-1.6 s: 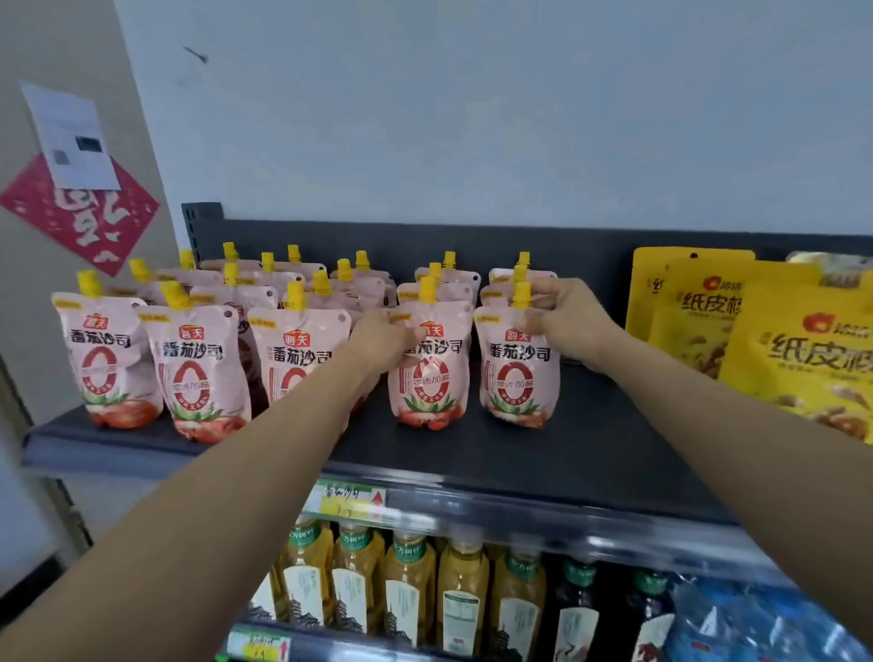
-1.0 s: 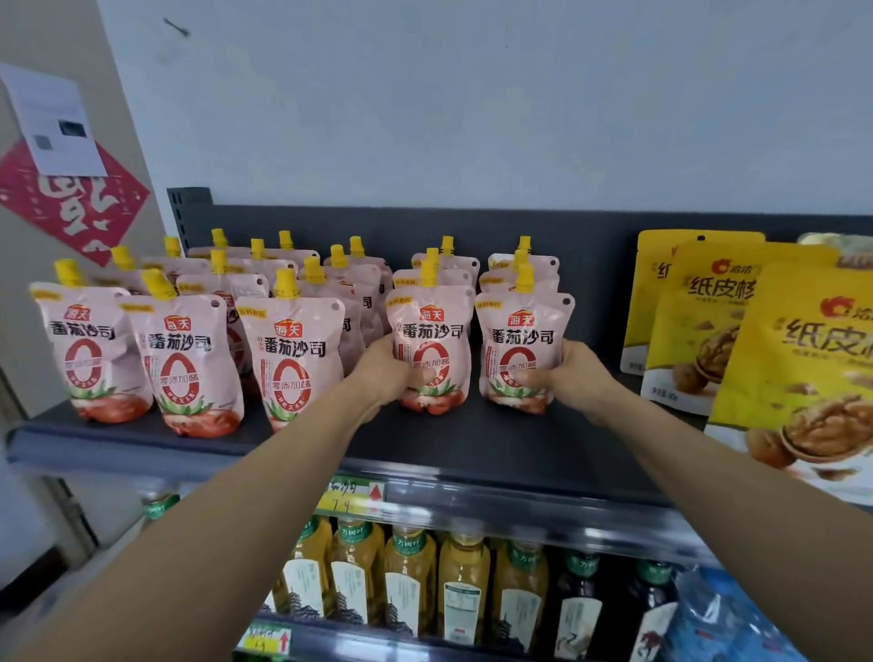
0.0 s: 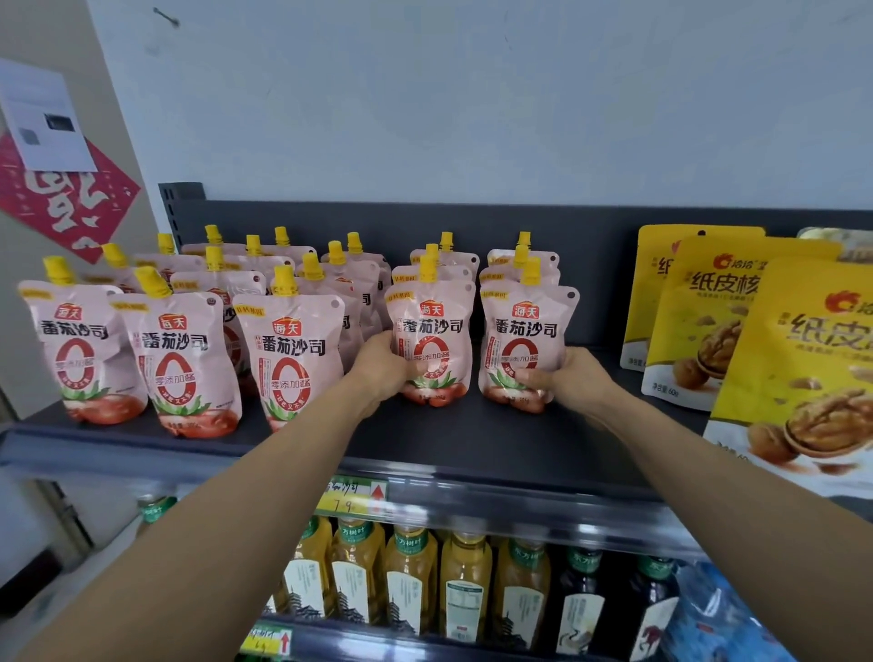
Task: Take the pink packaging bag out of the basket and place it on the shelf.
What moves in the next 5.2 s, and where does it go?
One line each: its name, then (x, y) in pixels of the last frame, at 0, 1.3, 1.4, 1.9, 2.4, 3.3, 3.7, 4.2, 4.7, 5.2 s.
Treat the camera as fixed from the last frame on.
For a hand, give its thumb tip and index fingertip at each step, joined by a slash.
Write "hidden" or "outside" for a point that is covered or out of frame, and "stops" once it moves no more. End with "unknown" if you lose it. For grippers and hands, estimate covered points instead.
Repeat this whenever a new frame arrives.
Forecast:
pink ketchup pouch with yellow cap: (525, 345) (518, 359) (516, 361) (499, 418) (527, 350) (532, 347) (541, 340) (530, 351) (528, 349) (510, 380)
left hand: (428, 367)/(421, 345) (440, 386)/(419, 369) (456, 395)/(431, 379) (420, 418)/(428, 395) (444, 401)/(434, 386) (512, 391)/(496, 396) (515, 389)/(488, 397) (487, 402)/(487, 396) (478, 401)/(480, 394) (477, 529)/(480, 526)
right hand: (511, 375)/(515, 358) (506, 381)/(514, 353) (505, 381)/(517, 347) (530, 414)/(505, 391) (542, 342)/(541, 353) (542, 340)/(537, 345) (552, 333)/(549, 337) (541, 347)/(536, 348) (539, 363)/(540, 346) (535, 456)/(533, 441)

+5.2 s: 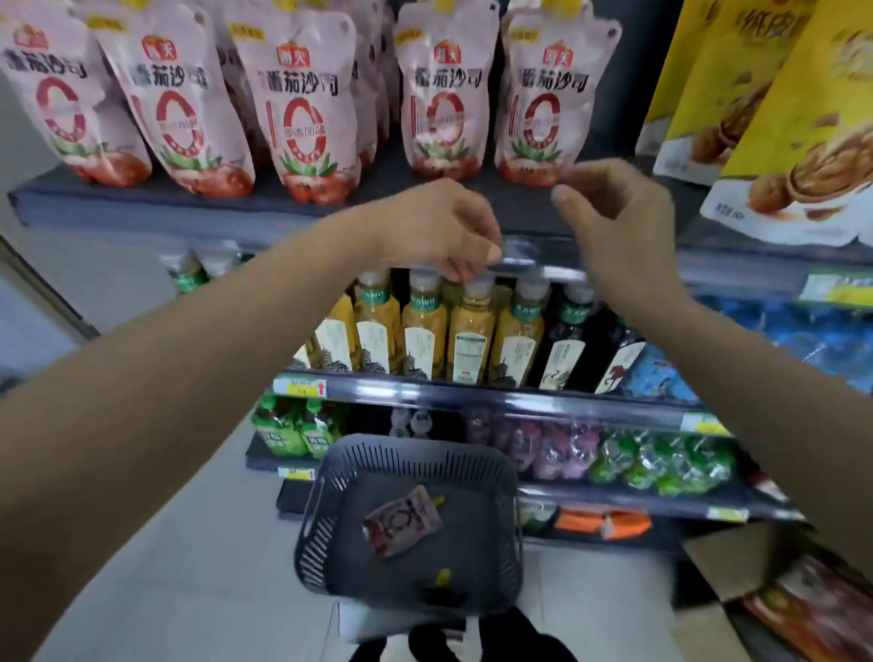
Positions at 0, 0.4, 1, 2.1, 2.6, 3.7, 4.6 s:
pink ketchup pouch with yellow cap: (402, 521) (402, 521) (402, 521) (402, 529) (386, 512) (405, 178) (432, 137)
pink ketchup pouch with yellow cap: (441, 596) (441, 596) (441, 596) (448, 550) (444, 511) (627, 149) (551, 135)
left hand: (497, 253)/(500, 250) (395, 471)/(390, 475) (399, 550)/(398, 552) (409, 535)/(400, 529) (393, 512)/(382, 503) (407, 166)/(402, 151) (432, 119)/(432, 101)
right hand: (556, 185)/(555, 174) (448, 494)/(447, 496) (437, 592)/(443, 571) (450, 532)/(464, 517) (449, 494)/(449, 486) (669, 47)/(675, 39) (573, 80)/(572, 66)

